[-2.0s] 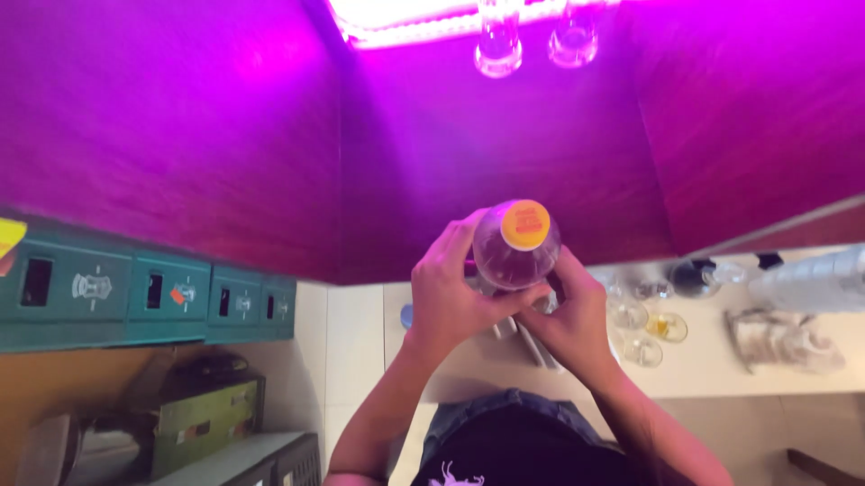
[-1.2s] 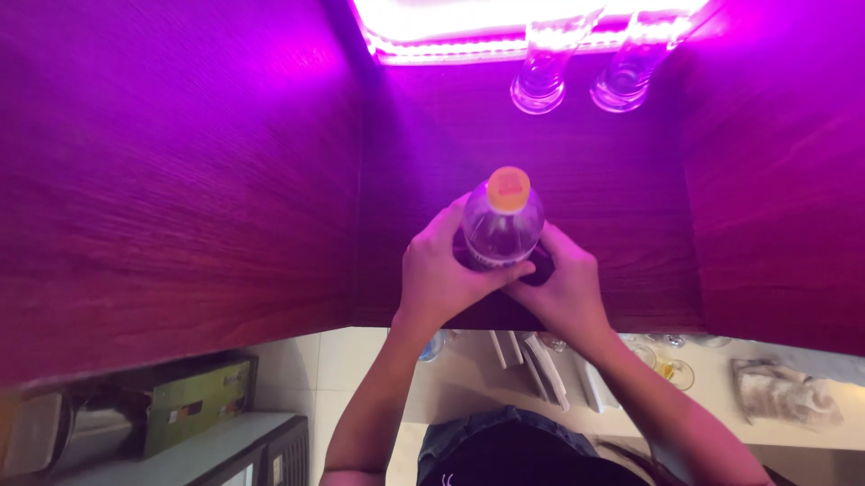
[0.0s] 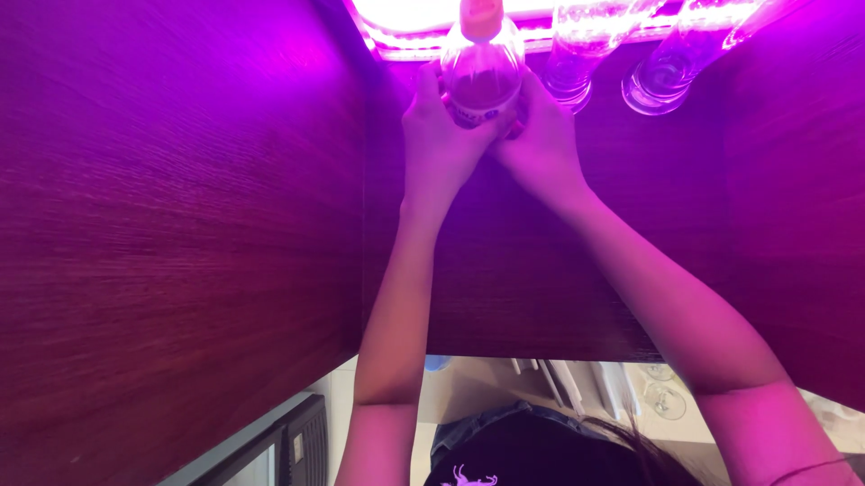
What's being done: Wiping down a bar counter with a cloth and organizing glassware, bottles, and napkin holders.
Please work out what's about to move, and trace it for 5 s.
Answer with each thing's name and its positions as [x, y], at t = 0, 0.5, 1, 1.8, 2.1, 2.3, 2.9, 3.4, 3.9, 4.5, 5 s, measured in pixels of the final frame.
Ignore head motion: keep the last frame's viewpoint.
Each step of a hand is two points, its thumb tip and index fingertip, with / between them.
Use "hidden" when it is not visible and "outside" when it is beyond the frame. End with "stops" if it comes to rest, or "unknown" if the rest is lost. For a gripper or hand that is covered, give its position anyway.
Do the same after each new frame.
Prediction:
Heinz vinegar bottle with orange cap: [482, 70] [443, 57] [421, 49] [422, 45] [416, 38] stops
clear water bottle with blue cap: [435, 362] [435, 362] [435, 362] [435, 362] [435, 362] [435, 362] [435, 362] [469, 330] [481, 387] outside [545, 389]
left hand: [518, 113]/[454, 65] [489, 79]/[408, 70] [466, 73]/[383, 66] [474, 75]/[380, 64] [505, 145]/[395, 109] [582, 311]/[519, 237] [513, 446]/[502, 416] [491, 345]/[442, 310] [495, 394]/[465, 359] outside/[519, 443] [559, 423]/[523, 337]
right hand: [477, 130]/[500, 73] [453, 109]/[476, 47] [442, 97]/[451, 44] [443, 123]/[471, 45] [484, 228]/[509, 141] [544, 344]/[548, 271] [567, 438]/[567, 400] [482, 387]/[499, 334] [500, 412]/[512, 352] outside/[543, 435] [528, 409]/[552, 331]

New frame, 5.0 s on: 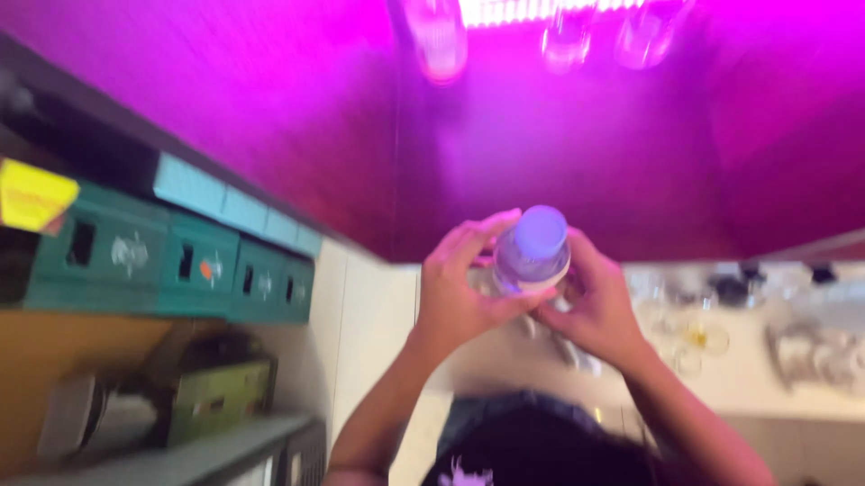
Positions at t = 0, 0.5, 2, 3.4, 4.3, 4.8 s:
clear water bottle with blue cap: [532, 252] [512, 152] [477, 23] hidden hidden hidden
small clear square container: [493, 295] [493, 295] [493, 295] [493, 295] [506, 316] [544, 344]
left hand: [547, 292]/[513, 212] [530, 180]/[493, 117] [496, 59]/[439, 0] [499, 320]/[485, 295] [523, 326]/[503, 298] [557, 369]/[529, 309]
right hand: [523, 304]/[540, 231] [505, 195]/[522, 133] [475, 100]/[515, 29] [550, 356]/[572, 307] [529, 353]/[546, 308] [543, 381]/[553, 324]

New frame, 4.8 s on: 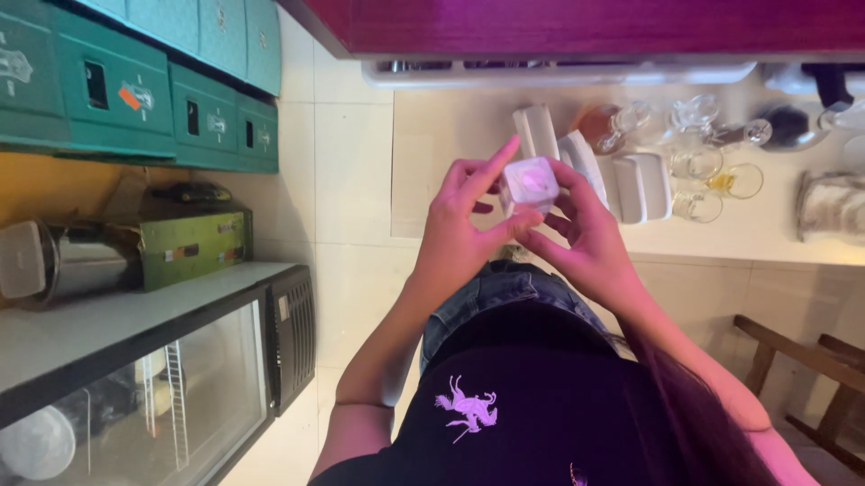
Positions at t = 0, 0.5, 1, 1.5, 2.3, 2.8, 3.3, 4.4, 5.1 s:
small clear square container: [528, 186] [527, 169] outside outside outside outside stops
empty white napkin holder: [535, 131] [535, 131] [535, 131] [535, 131] [535, 131] [535, 131] [535, 131] [519, 127] [531, 173]
left hand: [540, 221]/[513, 138] [530, 218]/[474, 99] outside outside outside outside [537, 128]/[544, 85] [519, 144]/[496, 125] [524, 191]/[508, 186]
right hand: [520, 236]/[543, 163] [520, 218]/[538, 133] [453, 7]/outside outside outside outside [625, 130]/[661, 50] [546, 199]/[550, 176] [532, 228]/[564, 155]

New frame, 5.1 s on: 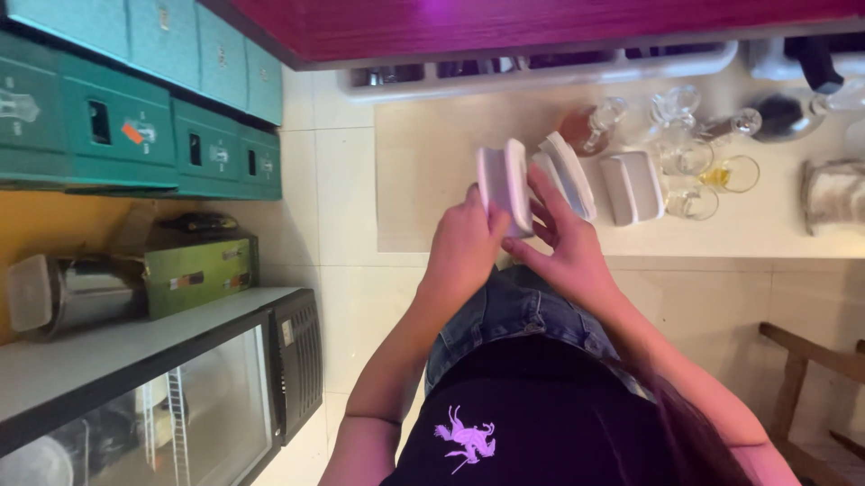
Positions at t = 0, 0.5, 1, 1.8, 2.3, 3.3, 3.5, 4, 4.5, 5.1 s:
empty white napkin holder: [504, 188] [456, 175] [396, 21] outside outside hidden hidden hidden hidden outside
white napkin holder with napkins: [566, 177] [566, 177] [566, 177] [566, 177] [566, 177] [566, 177] [566, 177] [547, 149] [535, 146] [539, 125]
left hand: [499, 206]/[484, 201] [443, 209]/[432, 175] [363, 22]/[358, 1] outside outside [547, 199]/[521, 139] [572, 211]/[526, 136] [575, 207]/[523, 149] [547, 189]/[514, 152] [554, 213]/[490, 128]
right hand: [508, 244]/[536, 168] [441, 267]/[479, 157] [372, 127]/outside [315, 18]/outside [295, 10]/outside [565, 192]/[631, 131] [565, 201]/[620, 146] [544, 194]/[578, 149] [529, 193]/[555, 143] [526, 225]/[574, 124]

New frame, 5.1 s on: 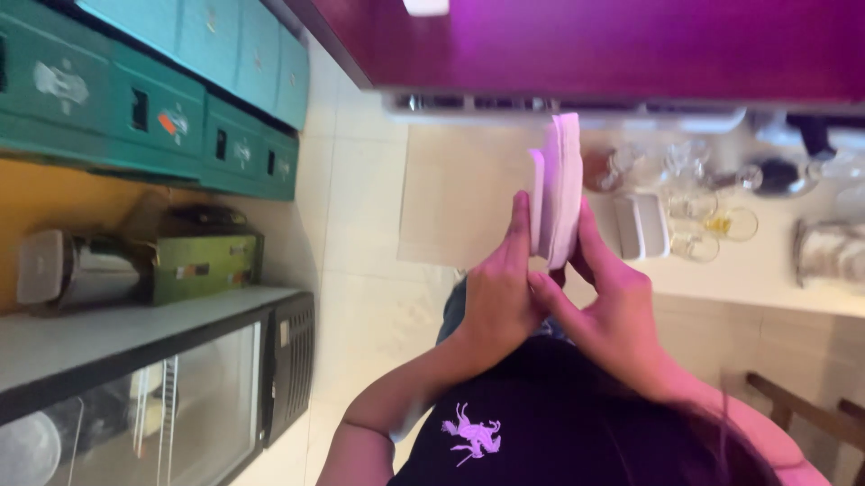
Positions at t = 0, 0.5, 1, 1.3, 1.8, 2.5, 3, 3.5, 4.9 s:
empty white napkin holder: [426, 7] [426, 7] [426, 7] [426, 7] [426, 7] outside outside outside outside
white napkin holder with napkins: [556, 193] [539, 69] outside outside outside outside outside outside outside
left hand: [561, 272]/[510, 189] [539, 196]/[478, 66] [512, 54]/outside [494, 40]/outside [480, 34]/outside outside [432, 2]/outside [505, 75]/outside [617, 181]/[610, 173]
right hand: [535, 281]/[587, 196] [504, 183]/[585, 68] [484, 23]/outside outside outside outside outside [515, 79]/outside [592, 219]/[636, 180]

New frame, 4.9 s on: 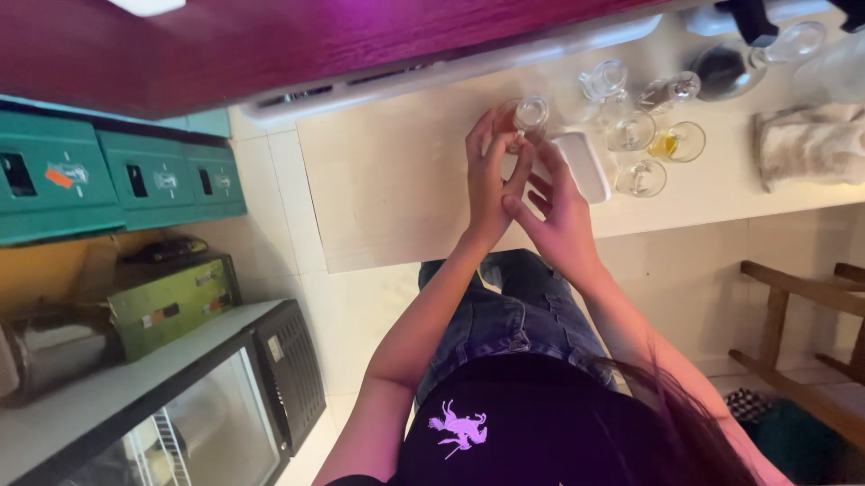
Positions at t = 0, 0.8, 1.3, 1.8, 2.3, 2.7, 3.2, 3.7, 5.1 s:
glass cruet of amber liquid: [518, 124] [478, 205] [400, 242] outside outside outside outside outside hidden
empty white napkin holder: [581, 166] [581, 166] [581, 166] [581, 166] [581, 166] [581, 166] [581, 166] [581, 166] [540, 176]
left hand: [530, 147]/[520, 138] [471, 224]/[468, 219] [394, 258]/[372, 266] outside outside outside outside [461, 119]/[453, 18] [549, 221]/[519, 179]
right hand: [506, 201]/[548, 142] [477, 257]/[500, 190] [426, 277]/[446, 203] [323, 64]/outside outside outside outside [508, 63]/outside [562, 203]/[560, 173]

